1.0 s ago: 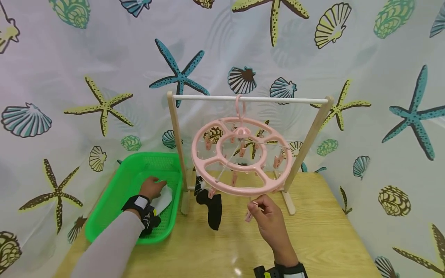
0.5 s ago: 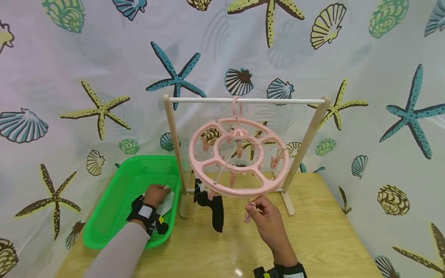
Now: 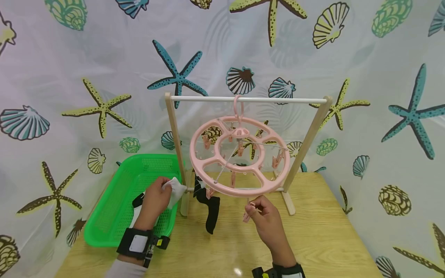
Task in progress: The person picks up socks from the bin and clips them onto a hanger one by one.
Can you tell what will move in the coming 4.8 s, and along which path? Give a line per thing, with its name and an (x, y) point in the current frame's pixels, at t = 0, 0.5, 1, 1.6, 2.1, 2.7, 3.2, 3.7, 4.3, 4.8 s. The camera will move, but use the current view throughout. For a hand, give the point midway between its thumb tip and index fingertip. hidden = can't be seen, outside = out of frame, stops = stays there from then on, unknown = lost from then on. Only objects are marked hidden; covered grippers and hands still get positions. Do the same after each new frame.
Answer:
white sock: (175, 191) (189, 216) (223, 242) (234, 241) (235, 241) (235, 239) (237, 234) (236, 234) (238, 235) (214, 215)
left hand: (175, 181) (193, 202) (227, 215) (238, 219) (239, 216) (238, 213) (231, 204) (230, 194) (233, 190) (230, 189)
right hand: (248, 204) (247, 205) (247, 204) (244, 204) (244, 204) (241, 206) (241, 206) (239, 206) (239, 205) (245, 201)

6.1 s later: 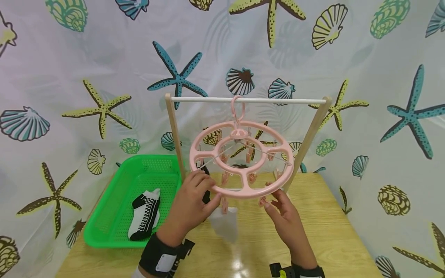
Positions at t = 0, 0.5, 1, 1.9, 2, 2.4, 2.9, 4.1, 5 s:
left hand: (219, 188) (215, 186) (213, 186) (208, 181) (203, 179) (184, 181) (175, 189) (152, 198) (146, 199)
right hand: (264, 190) (258, 192) (253, 199) (251, 203) stops

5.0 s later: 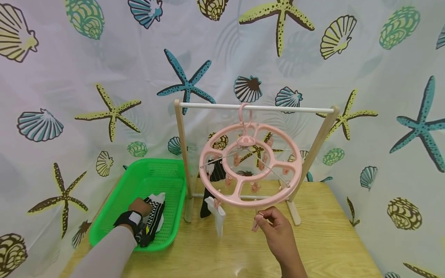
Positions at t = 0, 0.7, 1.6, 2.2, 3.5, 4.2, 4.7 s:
black and white patterned sock: (152, 219) (157, 215) (166, 210) (183, 210) (248, 238) (243, 241) (243, 242)
left hand: (151, 202) (159, 198) (173, 190) (181, 198) (242, 221) (239, 220) (232, 200)

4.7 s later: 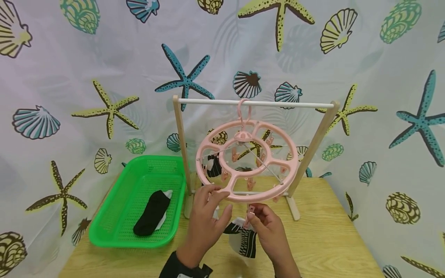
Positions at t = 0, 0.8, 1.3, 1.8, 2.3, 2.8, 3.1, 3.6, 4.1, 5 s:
black and white patterned sock: (243, 239) (246, 240) (226, 223) stops
left hand: (232, 197) (233, 193) (231, 192) (226, 191) (223, 190) (220, 189) (218, 189) (217, 189) (216, 189) (198, 180)
right hand: (247, 205) (248, 204) (251, 207) (266, 206) (276, 192) (264, 190) (263, 192) (263, 192) (254, 202) (255, 205)

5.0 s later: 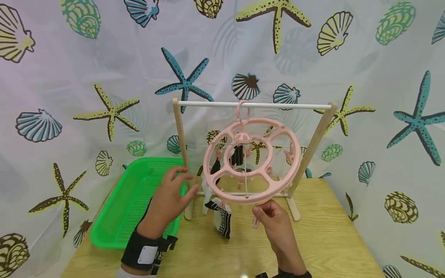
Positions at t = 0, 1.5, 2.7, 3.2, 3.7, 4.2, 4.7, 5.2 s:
black sock: hidden (162, 208) (165, 211) (181, 196) (220, 236) (241, 240) (245, 237) (243, 237)
left hand: (198, 181) (164, 196) (168, 196) (191, 191) (225, 223) (242, 226) (244, 219) (241, 218)

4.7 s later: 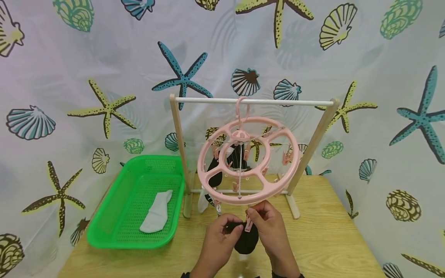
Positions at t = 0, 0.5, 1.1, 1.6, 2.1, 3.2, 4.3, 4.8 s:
pink round clip hanger: (248, 158) (246, 157) (246, 157) (244, 157) (240, 157) (237, 159) stops
black sock: (245, 239) (242, 240) (241, 240) (242, 240) (238, 237) (223, 224) stops
left hand: (243, 219) (241, 218) (229, 201) (232, 195) (230, 193) (219, 186) (213, 187) (210, 186)
right hand: (248, 206) (246, 207) (245, 206) (244, 206) (244, 204) (280, 197) (262, 189) (261, 196)

